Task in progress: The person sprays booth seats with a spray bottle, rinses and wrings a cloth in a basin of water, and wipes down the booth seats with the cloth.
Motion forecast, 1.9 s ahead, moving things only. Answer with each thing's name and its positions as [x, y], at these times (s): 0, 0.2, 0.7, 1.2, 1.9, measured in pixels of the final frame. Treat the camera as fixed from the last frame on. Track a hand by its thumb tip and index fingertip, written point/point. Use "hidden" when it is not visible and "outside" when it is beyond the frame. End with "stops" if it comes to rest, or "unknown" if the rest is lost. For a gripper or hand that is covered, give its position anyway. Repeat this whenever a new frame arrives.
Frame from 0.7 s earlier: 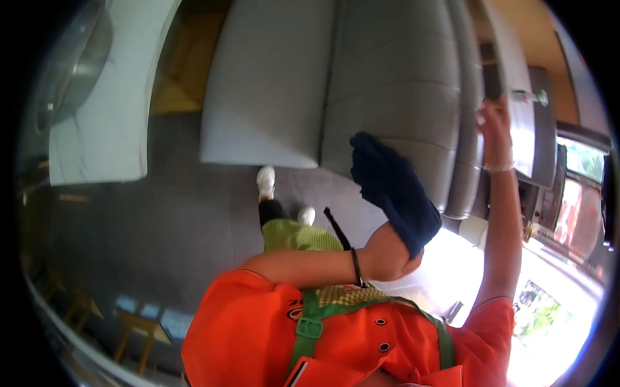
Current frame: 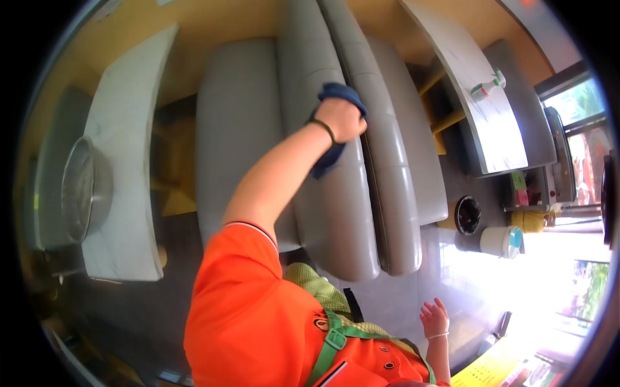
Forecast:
dark blue cloth: [335, 121] [320, 63] [329, 124] [453, 294] [411, 200]
left hand: [361, 119]/[351, 116] [342, 62]/[334, 62] [347, 171]/[355, 154] [464, 324]/[467, 308] [458, 259]/[463, 242]
right hand: [437, 307]/[437, 299] [429, 307]/[429, 300] [428, 289]/[426, 280] [452, 296]/[444, 285] [402, 199]/[398, 177]

